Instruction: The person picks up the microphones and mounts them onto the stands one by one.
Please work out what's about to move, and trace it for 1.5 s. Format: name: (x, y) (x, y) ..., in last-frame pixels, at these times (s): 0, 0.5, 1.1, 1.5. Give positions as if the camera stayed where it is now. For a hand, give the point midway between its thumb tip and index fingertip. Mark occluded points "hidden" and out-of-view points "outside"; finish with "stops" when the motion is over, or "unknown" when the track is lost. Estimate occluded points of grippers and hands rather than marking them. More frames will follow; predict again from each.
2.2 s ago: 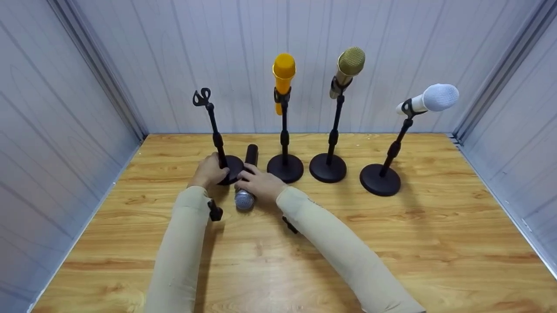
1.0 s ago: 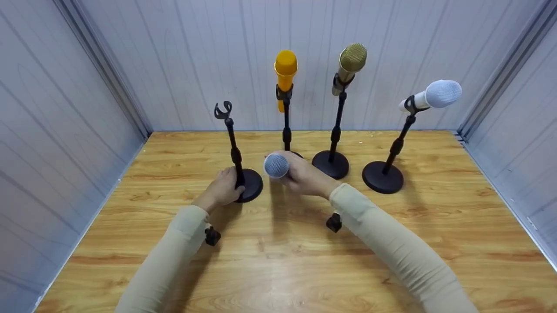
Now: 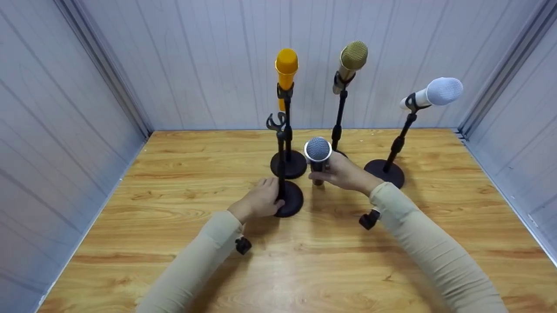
black microphone with silver mesh head: (319, 156) (346, 143) (357, 110) (348, 111)
black desktop microphone stand: (281, 168) (307, 170) (323, 171) (323, 171)
left hand: (281, 187) (302, 189) (318, 193) (317, 190)
right hand: (305, 167) (327, 144) (337, 108) (327, 104)

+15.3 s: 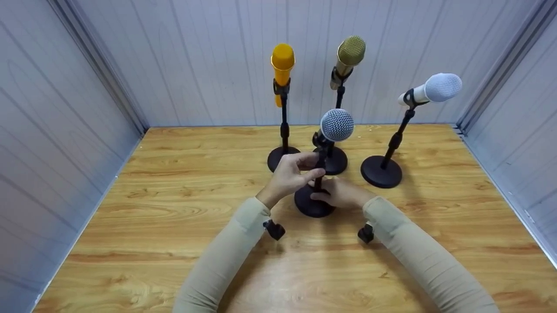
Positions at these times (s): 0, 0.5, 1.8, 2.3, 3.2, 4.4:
left hand: (322, 164) (323, 166) (322, 165) (322, 167) (310, 173) (314, 194)
right hand: (307, 191) (306, 190) (306, 191) (304, 187) (319, 190) (323, 197)

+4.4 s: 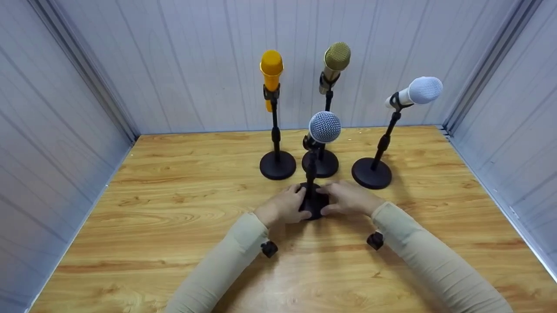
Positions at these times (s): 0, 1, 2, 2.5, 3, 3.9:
black microphone with silver mesh head: (321, 132) (302, 132) (252, 126) (232, 117) (224, 110) (221, 106)
black desktop microphone stand: (312, 176) (297, 175) (256, 169) (241, 162) (234, 155) (231, 150)
left hand: (306, 197) (293, 198) (257, 192) (242, 184) (237, 177) (233, 174)
right hand: (315, 199) (301, 200) (268, 194) (254, 187) (247, 179) (245, 175)

